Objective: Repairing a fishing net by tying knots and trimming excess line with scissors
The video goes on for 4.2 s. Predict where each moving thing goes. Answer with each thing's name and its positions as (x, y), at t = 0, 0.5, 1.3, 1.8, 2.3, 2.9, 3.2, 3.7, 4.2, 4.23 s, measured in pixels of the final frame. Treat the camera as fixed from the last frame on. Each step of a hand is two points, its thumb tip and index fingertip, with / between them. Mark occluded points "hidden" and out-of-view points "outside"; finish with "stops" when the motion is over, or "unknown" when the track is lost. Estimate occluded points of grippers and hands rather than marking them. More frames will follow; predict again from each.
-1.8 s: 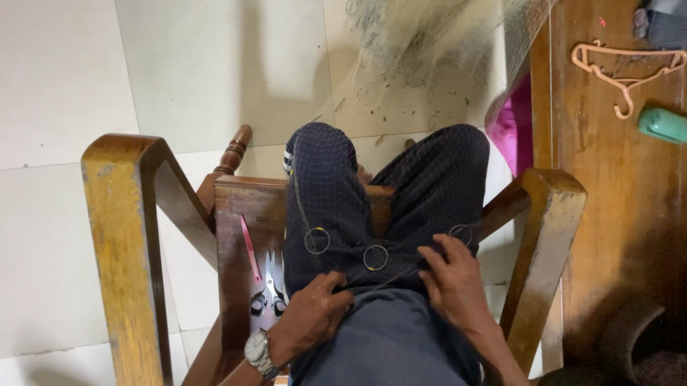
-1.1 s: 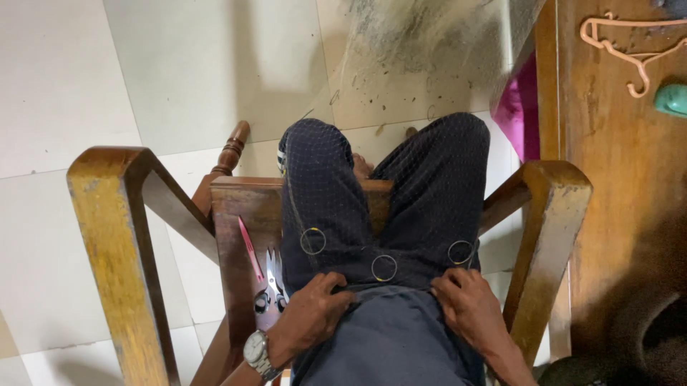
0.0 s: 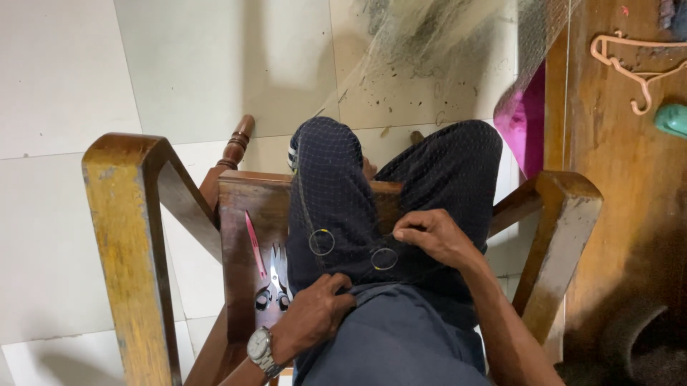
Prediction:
translucent fishing net with rings: (408, 182) (408, 172) (414, 177) (420, 168) (390, 161) (396, 161) (403, 163) (416, 163) (432, 162) (435, 162)
left hand: (349, 304)/(349, 308) (326, 303)/(319, 304) (175, 258)/(182, 250) (292, 237)/(296, 230) (285, 246)/(287, 245) (280, 232)/(282, 230) (280, 232)/(285, 224) (298, 230)/(307, 225) (322, 238)/(321, 225) (324, 237)/(324, 225)
right hand: (394, 232)/(394, 239) (459, 231)/(471, 201) (448, 261)/(458, 268) (495, 241)/(493, 236) (477, 246)/(478, 238) (464, 248)/(457, 252) (474, 240)/(465, 253) (451, 228)/(456, 197) (429, 231)/(420, 210) (428, 232)/(419, 212)

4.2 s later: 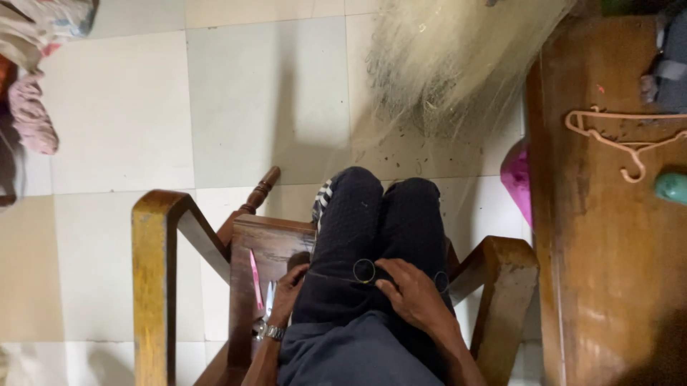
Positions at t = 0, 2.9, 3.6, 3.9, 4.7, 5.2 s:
translucent fishing net with rings: (403, 220) (351, 246) (356, 249) (362, 240) (373, 241) (373, 241)
black-handled scissors: (267, 308) (267, 308) (267, 308) (269, 319) (242, 349) (278, 349)
pink netting needle: (255, 279) (255, 279) (255, 274) (250, 274) (260, 294) (270, 313)
left hand: (309, 276)/(311, 266) (296, 334)/(298, 332) (256, 296)/(245, 291) (262, 300)/(251, 295) (247, 335)/(244, 344) (272, 337)/(273, 336)
right hand: (378, 281)/(375, 263) (362, 297)/(365, 296) (365, 306)/(361, 299) (376, 312)/(372, 303) (355, 330)/(350, 323) (314, 337)/(308, 316)

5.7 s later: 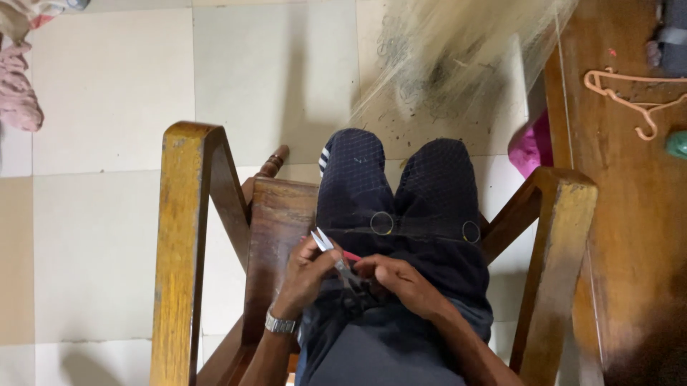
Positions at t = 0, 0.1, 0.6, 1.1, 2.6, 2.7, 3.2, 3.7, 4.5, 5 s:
black-handled scissors: (343, 270) (342, 271) (354, 274) (435, 258) (424, 254) (407, 261) (420, 242) (490, 228) (473, 233) (469, 236)
pink netting needle: (343, 254) (345, 255) (334, 252) (290, 258) (297, 255) stops
left hand: (338, 253)/(338, 256) (334, 247)/(334, 252) (329, 268)/(341, 246) (294, 252)/(287, 247) (400, 265)/(398, 238) (406, 262)/(410, 239) (418, 226)/(424, 233) (418, 201)/(419, 204) (418, 233)/(420, 236) (412, 217)/(417, 216)
right hand: (371, 276)/(351, 269) (359, 294)/(346, 278) (358, 293)/(353, 291) (438, 282)/(430, 251) (428, 266)/(427, 250) (410, 273)/(408, 255) (418, 291)/(414, 255) (483, 262)/(460, 240) (457, 261)/(454, 241) (451, 263)/(452, 242)

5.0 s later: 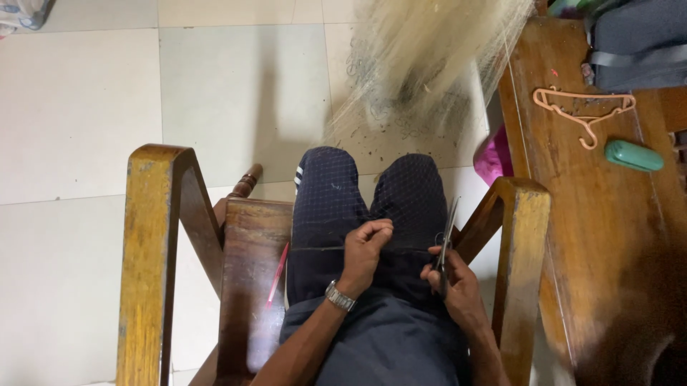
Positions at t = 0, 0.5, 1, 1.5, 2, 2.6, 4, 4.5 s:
translucent fishing net with rings: (395, 196) (398, 197) (396, 198) (399, 198) (394, 195) (390, 187) (387, 173) (381, 174)
black-handled scissors: (444, 247) (426, 250) (435, 253) (436, 254) (436, 251) (432, 259) (439, 225) (422, 236)
left hand: (390, 230)/(395, 229) (384, 227)/(388, 228) (384, 225)/(388, 226) (387, 223)/(387, 225) (403, 228)/(389, 226) (401, 229)/(390, 230) (400, 217)/(402, 214) (394, 217)/(397, 217)
right hand: (429, 273)/(429, 252) (413, 279)/(416, 258) (427, 288)/(420, 267) (428, 287)/(423, 268) (430, 281)/(423, 264) (429, 292)/(431, 272) (431, 254)/(428, 241) (418, 262)/(416, 255)

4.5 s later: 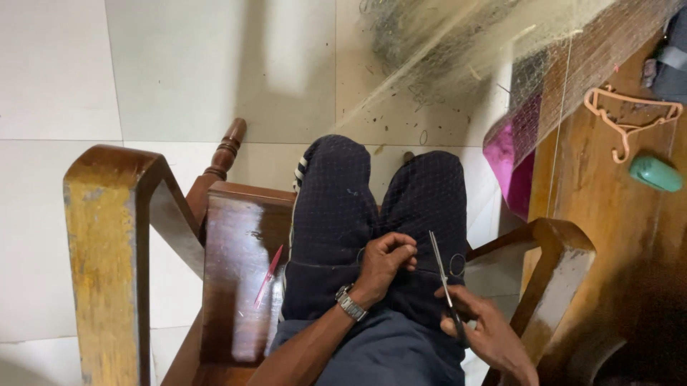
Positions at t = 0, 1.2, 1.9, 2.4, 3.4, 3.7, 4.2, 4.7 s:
black-handled scissors: (444, 281) (472, 275) (475, 284) (475, 288) (460, 292) (449, 287) (442, 279) (435, 270)
left hand: (413, 247)/(415, 246) (402, 251)/(401, 243) (408, 247)/(412, 251) (413, 237)/(412, 226) (410, 255)/(413, 251) (398, 252)/(393, 231) (403, 253)/(405, 235) (404, 254)/(407, 236)
right hand: (439, 317)/(434, 298) (472, 319)/(475, 289) (475, 329)/(477, 294) (476, 334)/(479, 298) (478, 330)/(477, 293) (466, 322)/(465, 291) (454, 313)/(466, 291) (448, 303)/(460, 282)

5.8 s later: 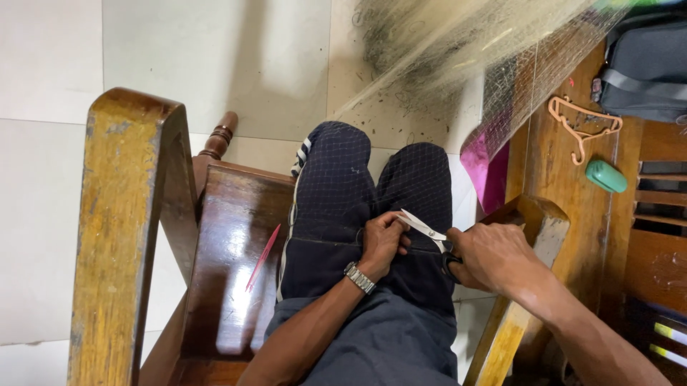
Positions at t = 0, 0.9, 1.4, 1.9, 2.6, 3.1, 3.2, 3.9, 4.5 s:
black-handled scissors: (435, 235) (437, 227) (433, 224) (433, 226) (433, 229) (458, 252) (460, 254) (442, 241) (427, 230)
left hand: (404, 223)/(411, 218) (408, 226)/(412, 225) (407, 225)/(411, 224) (409, 227)/(413, 226) (407, 233)/(413, 229) (395, 208)/(399, 207) (401, 207)/(402, 209) (403, 220)/(406, 220) (401, 225)/(407, 228)
right hand: (452, 264)/(461, 249) (458, 247)/(452, 232) (453, 247)/(448, 233) (454, 245)/(456, 235) (450, 254)/(446, 239) (468, 294)/(493, 272) (468, 294)/(490, 275) (444, 275)/(460, 263) (443, 255)/(433, 240)

